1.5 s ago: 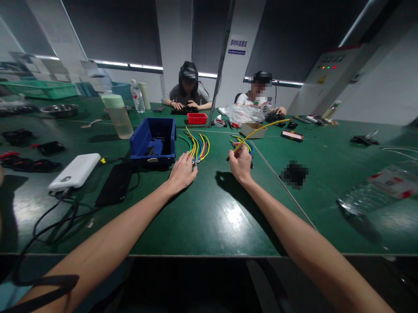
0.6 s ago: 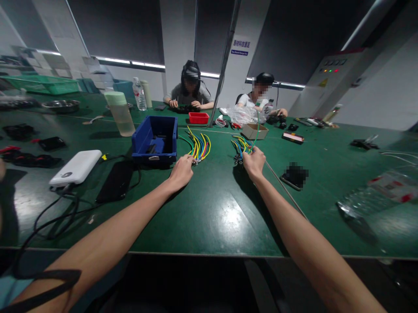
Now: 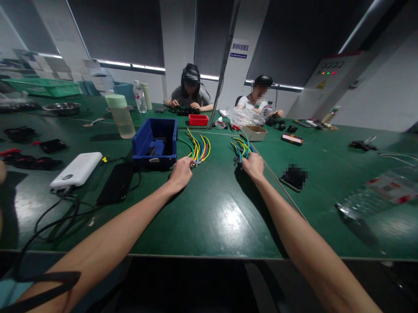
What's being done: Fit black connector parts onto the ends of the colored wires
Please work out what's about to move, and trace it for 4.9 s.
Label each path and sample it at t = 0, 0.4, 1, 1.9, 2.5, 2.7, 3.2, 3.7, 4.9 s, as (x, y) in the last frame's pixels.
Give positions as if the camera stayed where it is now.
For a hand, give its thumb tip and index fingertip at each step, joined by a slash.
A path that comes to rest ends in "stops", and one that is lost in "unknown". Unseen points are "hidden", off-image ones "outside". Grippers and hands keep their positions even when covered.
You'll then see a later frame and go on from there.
yellow-green wire with ring terminal: hidden hidden hidden hidden (203, 154) (205, 154) (218, 154) (224, 152) (224, 155)
left hand: (186, 168)/(196, 165) (187, 168)/(196, 165) (186, 168)/(196, 166) (185, 168)/(195, 164) (192, 169)/(203, 171) (194, 173)/(205, 176) (199, 181)/(207, 185) (200, 171)/(207, 170) (162, 154)/(161, 149)
right hand: (245, 160)/(246, 160) (242, 159)/(244, 157) (240, 156)/(244, 155) (224, 162)/(224, 160) (219, 157)/(221, 160) (214, 158)/(214, 161) (214, 156)/(212, 156) (214, 158)/(214, 156) (217, 159)/(217, 156)

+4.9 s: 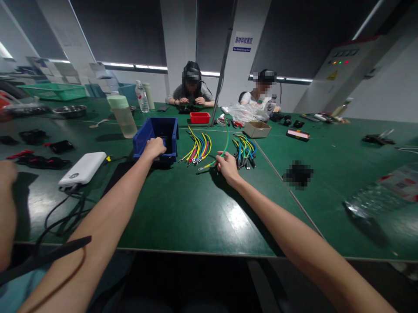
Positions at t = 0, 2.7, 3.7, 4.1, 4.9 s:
left hand: (163, 152)/(162, 148) (162, 149)/(166, 143) (191, 165)/(194, 157) (187, 162)/(191, 163) (193, 166)/(198, 161)

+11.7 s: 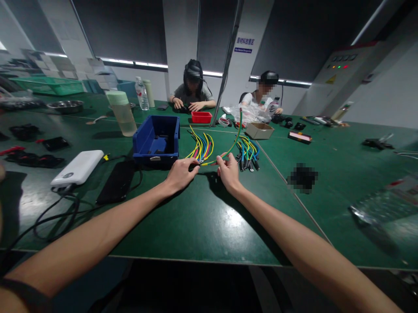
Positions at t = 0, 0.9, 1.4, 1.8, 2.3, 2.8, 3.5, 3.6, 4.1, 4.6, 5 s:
black connector sleeve: hidden (193, 167) (194, 166) (194, 167) (194, 166) (195, 167) (197, 167) (198, 167) (201, 167) stops

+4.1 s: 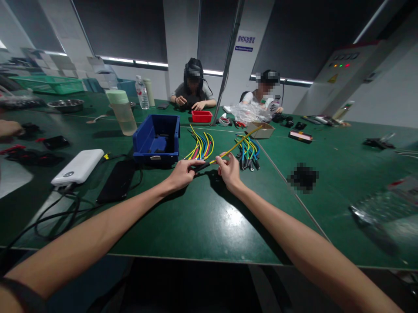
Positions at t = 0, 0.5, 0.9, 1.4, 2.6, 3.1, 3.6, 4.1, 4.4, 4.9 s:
left hand: (192, 173)/(207, 163) (195, 173)/(208, 164) (197, 174)/(209, 164) (200, 176)/(210, 165) (197, 176)/(210, 165) (197, 175)/(209, 164) (198, 174)/(210, 165) (201, 169)/(206, 164) stops

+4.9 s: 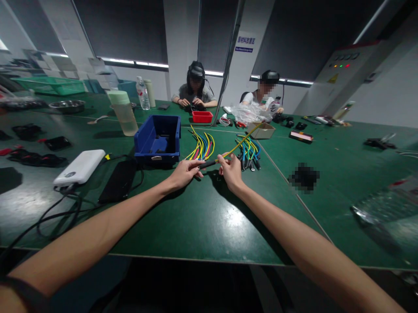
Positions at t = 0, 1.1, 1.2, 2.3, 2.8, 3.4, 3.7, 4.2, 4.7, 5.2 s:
right hand: (220, 155)/(222, 158) (220, 155)/(222, 157) (220, 156)/(222, 157) (218, 157)/(221, 159) (219, 156)/(221, 157) (219, 156)/(219, 155) (220, 155)/(221, 155) (220, 156)/(221, 154) (213, 160)/(217, 152) (215, 160)/(221, 149)

